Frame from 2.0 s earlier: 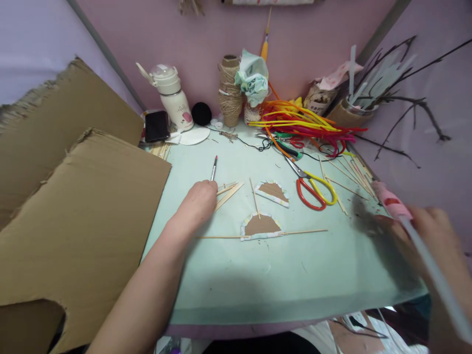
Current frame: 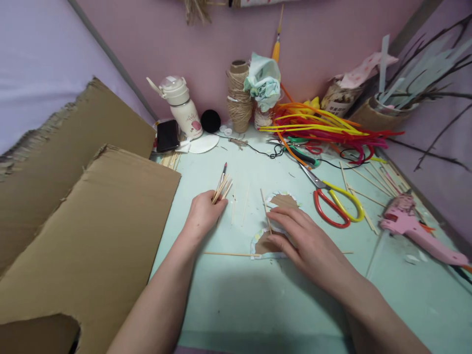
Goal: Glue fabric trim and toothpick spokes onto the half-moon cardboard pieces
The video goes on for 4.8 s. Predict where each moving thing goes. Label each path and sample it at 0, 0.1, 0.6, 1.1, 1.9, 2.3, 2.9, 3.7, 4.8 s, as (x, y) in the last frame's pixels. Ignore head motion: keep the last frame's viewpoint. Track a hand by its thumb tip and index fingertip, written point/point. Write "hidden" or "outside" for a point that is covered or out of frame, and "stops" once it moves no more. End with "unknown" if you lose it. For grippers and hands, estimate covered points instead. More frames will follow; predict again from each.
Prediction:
bunch of wooden toothpicks: (222, 190) (222, 191) (212, 187) (269, 226) (274, 236) (273, 238) (281, 255) (290, 277) (283, 268)
left hand: (224, 200)/(221, 206) (222, 200)/(220, 205) (222, 190)/(219, 198) (279, 225)/(280, 231) (291, 238)/(286, 243) (292, 238)/(286, 239) (279, 245)/(289, 247) (287, 282)/(301, 273) (296, 268)/(299, 274)
right hand: (272, 232)/(265, 217) (272, 232)/(266, 216) (274, 231)/(267, 216) (285, 217)/(278, 214) (279, 220)/(279, 199) (280, 219)/(273, 203) (317, 216)/(312, 200) (409, 235)/(418, 222) (303, 231)/(285, 213)

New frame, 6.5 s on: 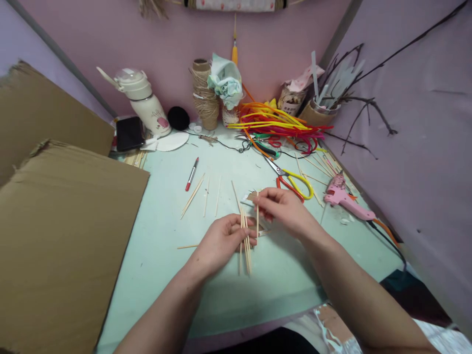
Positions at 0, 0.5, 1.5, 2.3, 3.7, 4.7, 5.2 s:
bunch of wooden toothpicks: (245, 241) (247, 269) stops
wooden toothpick: (257, 217) (251, 207) (247, 209) (249, 209) (252, 202) (251, 201) (249, 200)
left hand: (251, 231)/(255, 228) (256, 258)/(260, 263) (251, 259)/(256, 273) (252, 257)/(256, 268) stops
right hand: (252, 198)/(259, 205) (252, 187)/(253, 179) (250, 209)/(246, 216) (250, 212)/(247, 213) (255, 215)/(246, 216) (253, 215)/(244, 214) (250, 211)/(242, 211)

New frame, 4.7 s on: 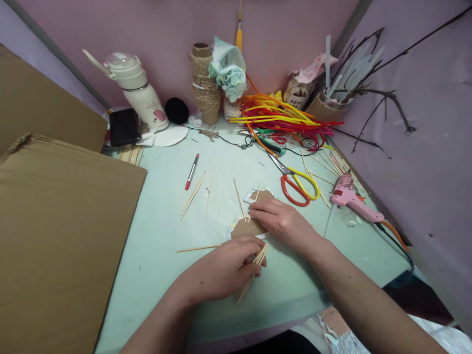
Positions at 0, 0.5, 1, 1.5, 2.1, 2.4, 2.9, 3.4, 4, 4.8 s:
bunch of wooden toothpicks: (252, 271) (252, 272) (244, 247) (246, 253) (248, 258) stops
left hand: (259, 265)/(262, 276) (258, 265)/(261, 276) (253, 238)/(258, 246) (253, 245)/(260, 248) (255, 247)/(260, 255) (255, 247)/(261, 254) (254, 247)/(262, 254) stops
right hand: (257, 217)/(247, 215) (254, 213)/(245, 212) (269, 206)/(267, 193) (263, 199)/(259, 193) (264, 205)/(257, 193) (258, 203)/(254, 186) (249, 198)/(246, 179) (254, 193)/(252, 187) (250, 192)/(251, 186) (252, 192)/(248, 184)

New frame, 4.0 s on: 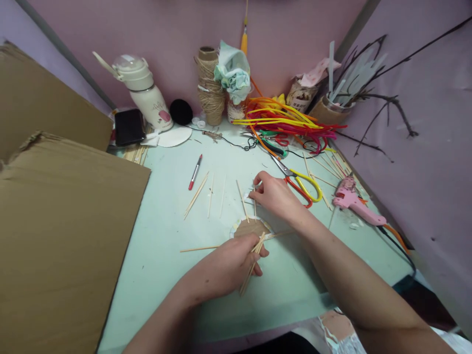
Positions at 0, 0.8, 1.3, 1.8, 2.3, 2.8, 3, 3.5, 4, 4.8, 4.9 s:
bunch of wooden toothpicks: (253, 261) (253, 259) (253, 242) (237, 224) (243, 224) (245, 225) (245, 225) (244, 226) (244, 225) (219, 228) (231, 240)
left hand: (258, 249)/(267, 258) (259, 247)/(264, 259) (256, 243)/(259, 259) (253, 236)/(237, 214) (254, 237)/(246, 211) (251, 238)/(247, 216) (250, 239)/(247, 217) (249, 240)/(247, 220) (249, 239)/(247, 218) (229, 207)/(239, 209) (241, 214)/(251, 219)
right hand: (253, 193)/(253, 187) (255, 193)/(250, 185) (262, 187)/(261, 180) (259, 184)/(257, 176) (249, 177)/(249, 181) (247, 178)/(245, 176) (244, 179)/(243, 178) (243, 179)/(241, 179) (249, 187)/(250, 177) (268, 196)/(264, 186) (261, 203)/(255, 200)

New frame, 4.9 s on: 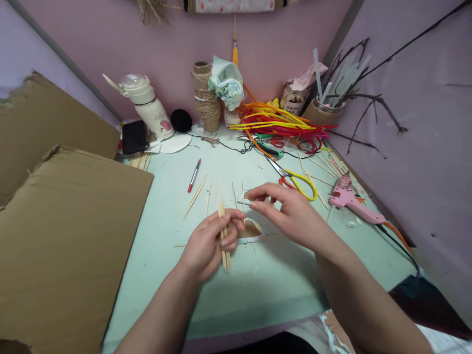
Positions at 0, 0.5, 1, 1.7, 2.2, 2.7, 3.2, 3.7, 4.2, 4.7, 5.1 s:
bunch of wooden toothpicks: (224, 237) (236, 244) (234, 226) (223, 220) (227, 221) (229, 219) (248, 231) (249, 232) (250, 232) (242, 224) (241, 222)
wooden toothpick: hidden (240, 228) (263, 203) (256, 205) stops
left hand: (233, 212)/(244, 218) (247, 222)/(259, 229) (244, 222)/(251, 232) (235, 222)/(237, 224) (237, 224)/(239, 226) (235, 221)/(238, 220) (243, 231)/(251, 219) (245, 232)/(252, 220) (247, 232)/(252, 220) (239, 225)/(246, 212) (240, 224)/(243, 212)
right hand: (252, 202)/(247, 199) (243, 203)/(248, 210) (271, 177)/(276, 178) (262, 186)/(265, 183) (261, 186)/(263, 183) (262, 188)/(258, 185) (268, 176)/(252, 167) (256, 179)/(239, 169) (257, 179)/(242, 171) stops

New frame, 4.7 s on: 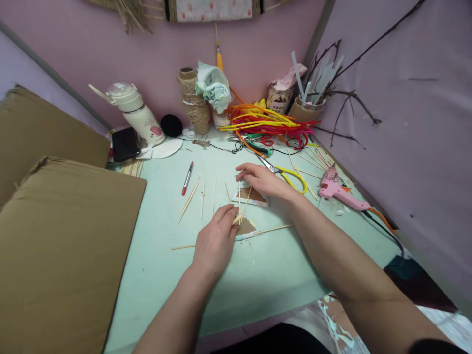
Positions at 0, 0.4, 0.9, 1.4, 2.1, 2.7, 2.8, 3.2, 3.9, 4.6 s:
bunch of wooden toothpicks: (236, 221) (236, 220) (236, 219) (236, 219) (235, 219) (235, 219) (234, 218) (223, 230) (239, 242) (215, 204)
wooden toothpick: hidden hidden hidden hidden hidden hidden hidden hidden (244, 227) (265, 200)
left hand: (233, 222)/(239, 210) (234, 222)/(237, 210) (234, 220)/(236, 211) (233, 220)/(237, 212) (233, 221)/(236, 212) (234, 220)/(236, 212) (234, 219)/(237, 211) (230, 211)/(243, 212) (253, 228)/(262, 237) (224, 209)/(227, 220)
right hand: (247, 176)/(234, 171) (248, 176)/(233, 172) (249, 175)/(236, 170) (250, 177)/(239, 172) (251, 178)/(238, 174) (251, 177)/(239, 172) (253, 175)/(240, 170) (265, 182)/(252, 176) (250, 212)/(252, 207) (276, 177)/(280, 178)

